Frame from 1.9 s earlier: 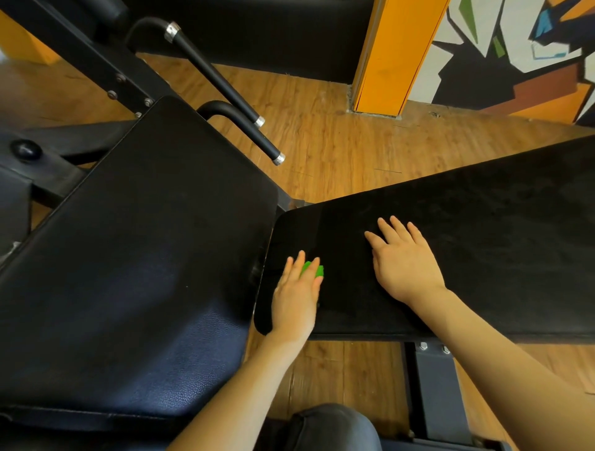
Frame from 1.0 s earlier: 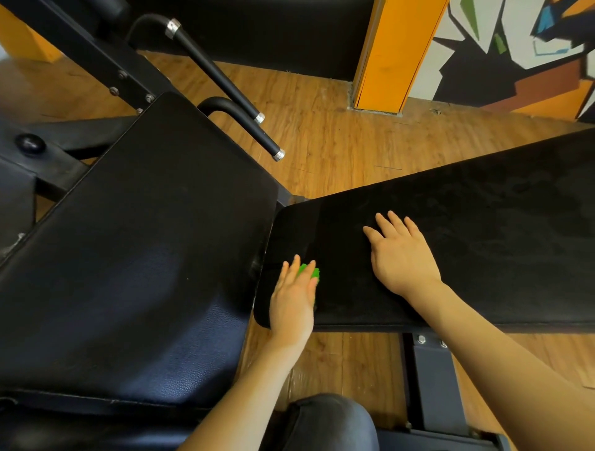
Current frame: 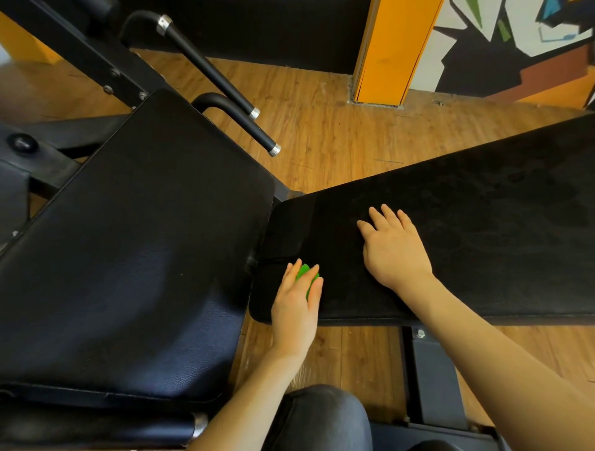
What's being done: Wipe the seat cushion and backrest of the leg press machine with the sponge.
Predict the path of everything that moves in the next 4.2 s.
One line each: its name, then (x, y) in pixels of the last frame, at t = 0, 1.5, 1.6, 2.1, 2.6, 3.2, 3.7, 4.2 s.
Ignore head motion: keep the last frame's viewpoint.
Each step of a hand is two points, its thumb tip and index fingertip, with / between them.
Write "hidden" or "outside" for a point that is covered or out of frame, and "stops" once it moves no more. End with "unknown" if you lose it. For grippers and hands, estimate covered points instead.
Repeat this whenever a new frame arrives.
green and black sponge: (305, 280) (305, 196) (308, 194) (308, 218) (309, 200) (302, 227) (298, 217) (296, 227)
left hand: (318, 282)/(316, 266) (311, 191)/(312, 181) (314, 189)/(314, 180) (315, 218)/(316, 201) (314, 194)/(311, 181) (308, 225)/(309, 205) (304, 215)/(306, 197) (300, 222)/(303, 205)
right hand: (364, 234)/(358, 212) (333, 214)/(337, 194) stops

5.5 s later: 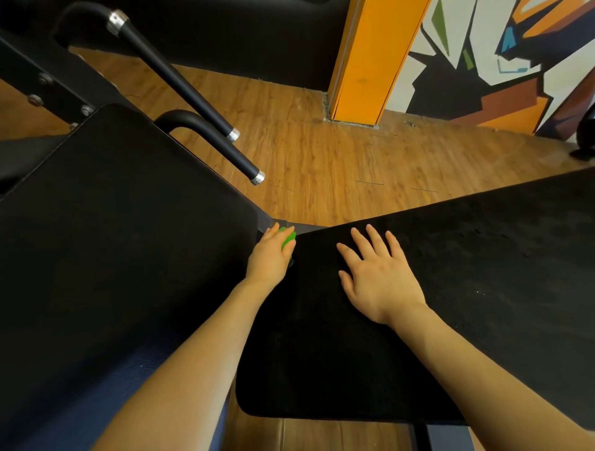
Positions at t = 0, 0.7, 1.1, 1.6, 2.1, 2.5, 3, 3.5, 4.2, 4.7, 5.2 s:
green and black sponge: (284, 242) (276, 251) (273, 270) (271, 255) (265, 284) (260, 310) (264, 297) (259, 325) (265, 334) (275, 309) (268, 345)
left hand: (291, 239)/(291, 225) (279, 246)/(278, 228) (277, 270)/(281, 249) (273, 251)/(274, 234) (271, 283)/(272, 263) (268, 311)/(267, 286) (269, 295)/(270, 274) (266, 327)/(266, 301) (272, 334)/(272, 306) (280, 299)/(279, 277) (274, 344)/(275, 317)
right hand: (338, 266)/(337, 235) (339, 264)/(336, 235) (338, 264)/(337, 236) (337, 266)/(336, 235) (337, 266)/(337, 235) (338, 269)/(337, 239) (345, 291)/(339, 261) (345, 291)/(340, 261) (345, 291)/(340, 263) (345, 292)/(341, 265) (347, 293)/(342, 267)

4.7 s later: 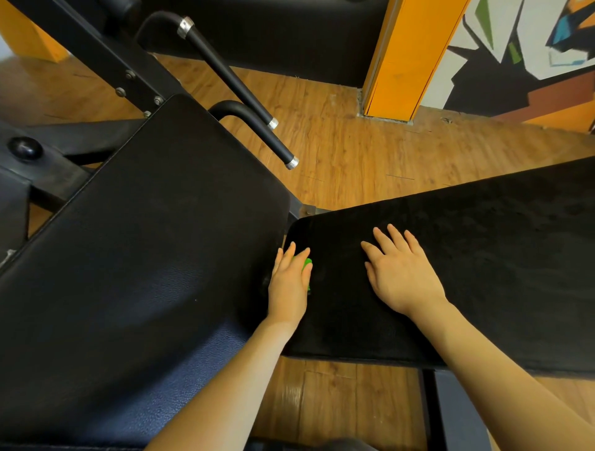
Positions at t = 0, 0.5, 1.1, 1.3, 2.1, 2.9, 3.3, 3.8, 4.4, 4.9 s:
green and black sponge: (302, 272) (295, 300) (307, 272) (304, 291) (312, 273) (325, 272) (317, 311) (317, 291) (309, 306) (295, 319)
left hand: (307, 264)/(307, 246) (301, 300)/(302, 278) (311, 268)/(311, 248) (308, 291)/(309, 268) (318, 271)/(317, 250) (332, 268)/(329, 246) (324, 313)/(324, 287) (324, 285)/(324, 265) (313, 300)/(314, 278) (302, 319)/(304, 296)
right hand: (365, 258)/(363, 237) (366, 259)/(364, 239) (365, 257)/(361, 236) (365, 258)/(362, 237) (365, 257)/(361, 236) (365, 257)/(361, 236) (366, 261)/(361, 241) (363, 275)/(365, 250) (363, 277)/(363, 251) (350, 287)/(349, 262)

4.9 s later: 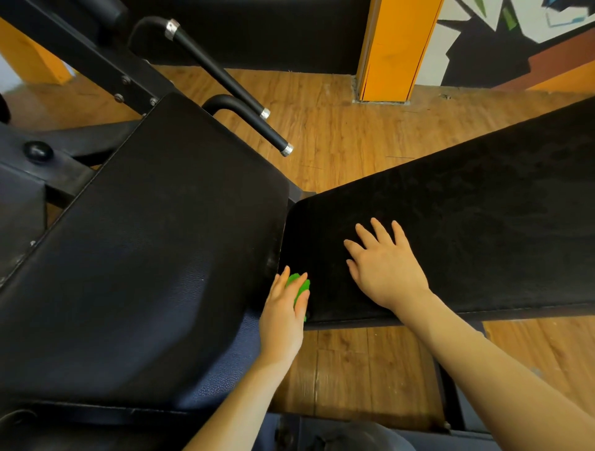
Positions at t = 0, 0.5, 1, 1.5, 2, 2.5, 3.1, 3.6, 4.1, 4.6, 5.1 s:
green and black sponge: (298, 292) (292, 264) (288, 293) (290, 280) (286, 311) (311, 266) (346, 253) (333, 249) (351, 239) (540, 144) hidden
left hand: (304, 290)/(305, 270) (296, 254)/(296, 239) (294, 291)/(294, 271) (296, 273)/(292, 257) (291, 305)/(287, 284) (319, 260)/(316, 239) (336, 234)/(332, 211) (283, 227)/(285, 212) (297, 226)/(300, 209) (437, 135)/(438, 98) unknown
right hand: (347, 255)/(345, 234) (347, 254)/(343, 234) (348, 256)/(345, 236) (348, 256)/(345, 236) (349, 255)/(346, 236) (363, 247)/(359, 229) (388, 242)/(386, 224) (311, 246)/(321, 225) (342, 245)/(339, 222) (528, 150)/(537, 108) unknown

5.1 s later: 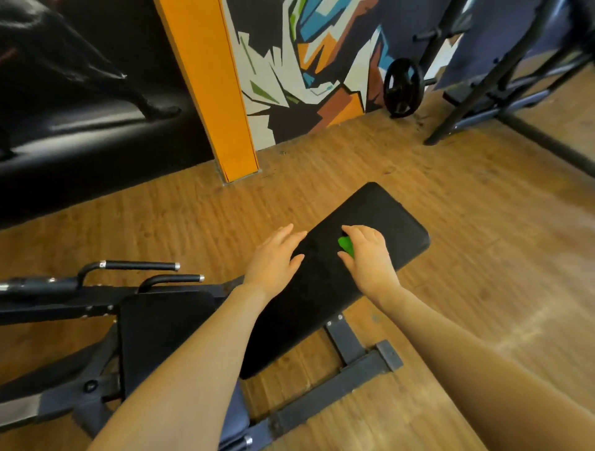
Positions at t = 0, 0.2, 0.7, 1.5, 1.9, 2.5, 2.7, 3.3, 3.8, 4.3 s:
green and black sponge: (350, 247) (367, 238) (406, 268) (427, 269) (441, 248) (436, 238) (432, 246) (434, 242) (435, 245) (428, 251)
left hand: (301, 251)/(302, 226) (317, 235)/(318, 209) (348, 239)/(360, 218) (381, 259)/(391, 246) (382, 266)/(392, 251) stops
right hand: (338, 251)/(343, 225) (356, 240)/(364, 214) (393, 261)/(411, 245) (420, 261)/(439, 256) (431, 241)/(451, 239) (428, 231)/(437, 226) (423, 241)/(437, 235) (431, 241)/(442, 234) (431, 244)/(446, 239) (423, 250)/(434, 243)

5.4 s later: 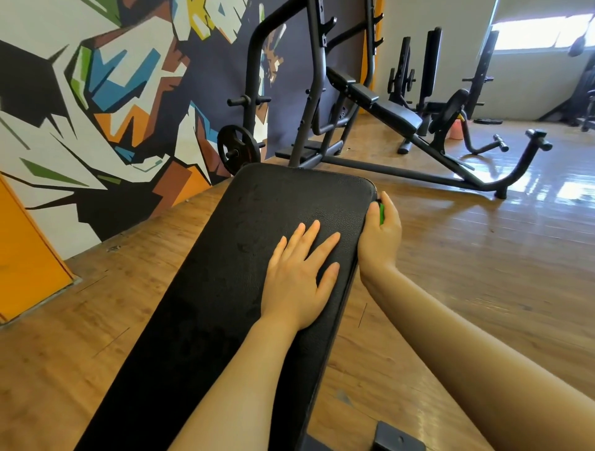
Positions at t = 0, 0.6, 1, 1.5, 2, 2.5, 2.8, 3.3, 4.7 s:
green and black sponge: (378, 214) (365, 250) (368, 240) (358, 271) (364, 254) (366, 256) (362, 268) (364, 264) (336, 351)
left hand: (334, 261)/(335, 230) (335, 261)/(334, 228) (310, 294)/(310, 260) (310, 294)/(310, 259) (311, 294)/(310, 259) (311, 295)/(311, 259) (310, 294)/(310, 259) (311, 294)/(310, 259) (267, 355)/(266, 311)
right hand: (375, 205)/(381, 191) (362, 242)/(372, 225) (363, 230)/(373, 217) (353, 261)/(369, 241) (361, 245)/(372, 228) (361, 248)/(372, 232) (359, 259)/(369, 243) (361, 255)/(367, 241) (332, 345)/(348, 317)

